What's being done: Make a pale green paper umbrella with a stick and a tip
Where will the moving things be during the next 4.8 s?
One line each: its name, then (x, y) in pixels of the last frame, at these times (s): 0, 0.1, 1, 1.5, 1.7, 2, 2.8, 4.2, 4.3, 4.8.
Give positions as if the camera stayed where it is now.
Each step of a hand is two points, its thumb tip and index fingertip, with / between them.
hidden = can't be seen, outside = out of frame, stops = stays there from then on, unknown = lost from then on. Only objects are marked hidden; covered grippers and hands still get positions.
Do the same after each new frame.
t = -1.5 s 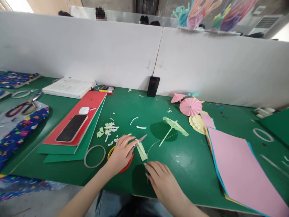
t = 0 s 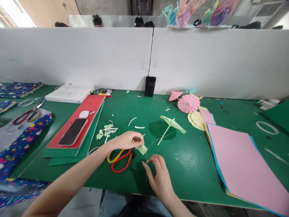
narrow pale green paper strip: (141, 143) (143, 140) (126, 140) (105, 147) (102, 148) (86, 161) (127, 151) (140, 147) stops
wider pale green paper piece: (143, 149) (147, 147) (141, 165) (133, 163) (134, 166) (128, 151) (115, 137) stops
left hand: (141, 146)/(143, 147) (144, 143)/(146, 144) (126, 139)/(128, 137) (108, 141)/(113, 141) (105, 142)/(108, 142) (94, 153)/(96, 153) (132, 155)/(133, 141) (137, 155)/(140, 142) (136, 154)/(139, 142) (125, 149)/(126, 138)
right hand: (145, 165)/(145, 163) (144, 163)/(147, 159) (139, 153)/(138, 151) (130, 172)/(133, 162) (134, 172)/(135, 168) (123, 153)/(128, 151) (135, 153)/(136, 164) (142, 152)/(141, 156) (142, 156)/(141, 160) (164, 137)/(170, 134)

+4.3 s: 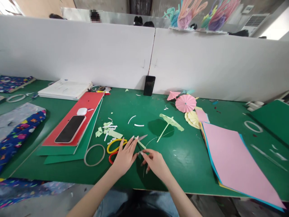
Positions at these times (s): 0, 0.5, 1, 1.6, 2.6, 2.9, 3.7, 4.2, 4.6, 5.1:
pale green paper umbrella: (170, 123) (170, 123) (175, 112) (176, 118) (170, 121) (170, 123) (170, 124) (168, 127) stops
left hand: (137, 151)/(140, 139) (126, 146)/(127, 135) (134, 154)/(137, 150) (168, 162)/(170, 167) (162, 168)/(163, 178) (162, 171)/(164, 180) (162, 174)/(167, 183) (161, 173)/(164, 182) (162, 171)/(165, 173) (135, 145)/(137, 146)
right hand: (142, 152)/(141, 156) (164, 134)/(169, 131) (170, 121)/(167, 125) (175, 133)/(165, 130) (174, 134)/(165, 129) (171, 133)/(163, 131) (172, 135)/(163, 131) (170, 143)/(161, 142) (168, 142)/(161, 143) (170, 140)/(164, 138)

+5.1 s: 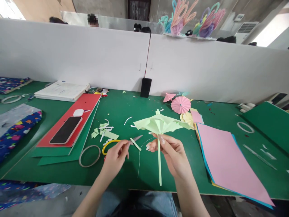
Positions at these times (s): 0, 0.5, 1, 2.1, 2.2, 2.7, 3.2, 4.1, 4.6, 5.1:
pale green paper umbrella: (159, 126) (156, 130) (166, 132) (160, 132) (155, 131) (145, 129) (144, 130) (152, 127) (156, 129) (156, 144)
narrow pale green paper strip: (135, 144) (135, 144) (135, 144) (140, 146) (141, 146) (140, 146) (139, 137) (137, 139) (135, 143) (95, 135)
left hand: (130, 145)/(131, 146) (139, 143)/(137, 154) (133, 136)/(128, 141) (134, 140)/(132, 141) (134, 140)/(132, 142) (134, 140)/(133, 145) (130, 138)/(127, 142) (138, 146)/(121, 143) (138, 145)/(119, 142) (98, 147)/(85, 137)
right hand: (160, 138)/(155, 137) (156, 143)/(151, 141) (166, 143)/(161, 144) (160, 140)/(155, 140) (154, 137)/(150, 137) (144, 135)/(142, 135) (143, 136)/(141, 137) (153, 137)/(148, 138) (156, 139)/(150, 143) (159, 153)/(154, 161)

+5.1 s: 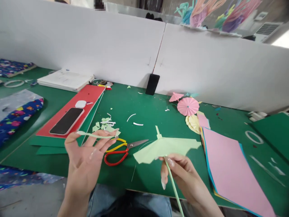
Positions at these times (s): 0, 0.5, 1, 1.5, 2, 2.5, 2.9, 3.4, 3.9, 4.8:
pale green paper umbrella: (164, 149) (157, 164) (149, 175) (145, 193) (144, 191) (141, 185) (143, 185) (148, 182) (145, 177) (147, 175)
narrow pale green paper strip: (97, 136) (116, 139) (118, 147) (120, 154) stops
left hand: (99, 148)/(85, 135) (122, 138)/(120, 129) (132, 152)/(139, 150) (141, 182)/(130, 183) (137, 176)/(126, 180) (137, 168)/(125, 174) (141, 168)/(128, 172) (147, 164)/(132, 165) (147, 158)/(134, 163) (151, 156)/(135, 160)
right hand: (167, 160)/(162, 169) (158, 176)/(157, 199) (152, 182)/(155, 202) (147, 201)/outside (150, 202)/outside (149, 196)/(154, 213) (158, 200)/(152, 211) (151, 197)/(150, 209) (151, 185)/(150, 193) (152, 183)/(149, 188)

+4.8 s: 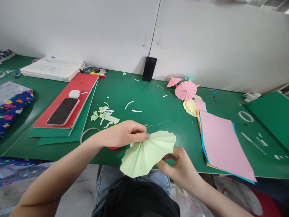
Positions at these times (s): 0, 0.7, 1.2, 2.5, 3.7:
pale green paper umbrella: (147, 153) (146, 144) (146, 144) (159, 131) (181, 105)
left hand: (150, 136)/(135, 140) (152, 132)/(137, 136) (151, 132)/(137, 135) (125, 118)/(123, 130) (160, 156)/(152, 167)
right hand: (152, 159)/(150, 163) (153, 154)/(153, 155) (154, 155)/(153, 163) (160, 139)/(158, 144) (180, 122)/(167, 122)

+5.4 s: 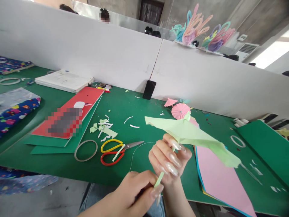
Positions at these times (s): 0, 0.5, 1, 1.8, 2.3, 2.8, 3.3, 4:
pale green paper umbrella: (183, 132) (185, 136) (187, 139) (171, 124) (175, 130) (171, 141) (172, 141) (164, 134)
narrow pale green paper strip: (118, 153) (118, 153) (118, 153) (118, 153) (118, 153) (122, 149) (125, 146) (153, 145)
left hand: (155, 190)/(151, 202) (159, 181)/(161, 188) (158, 181)/(161, 191) (138, 153)/(144, 155) (122, 142)/(118, 147) (120, 153)/(117, 153) (128, 149)/(120, 151) (145, 151)/(142, 155)
right hand: (187, 145)/(181, 151) (182, 150)/(169, 162) (183, 155)/(171, 163) (167, 136)/(162, 136) (172, 139)/(168, 136) (168, 148)/(165, 152) (169, 148)/(167, 155) (162, 141)/(160, 148)

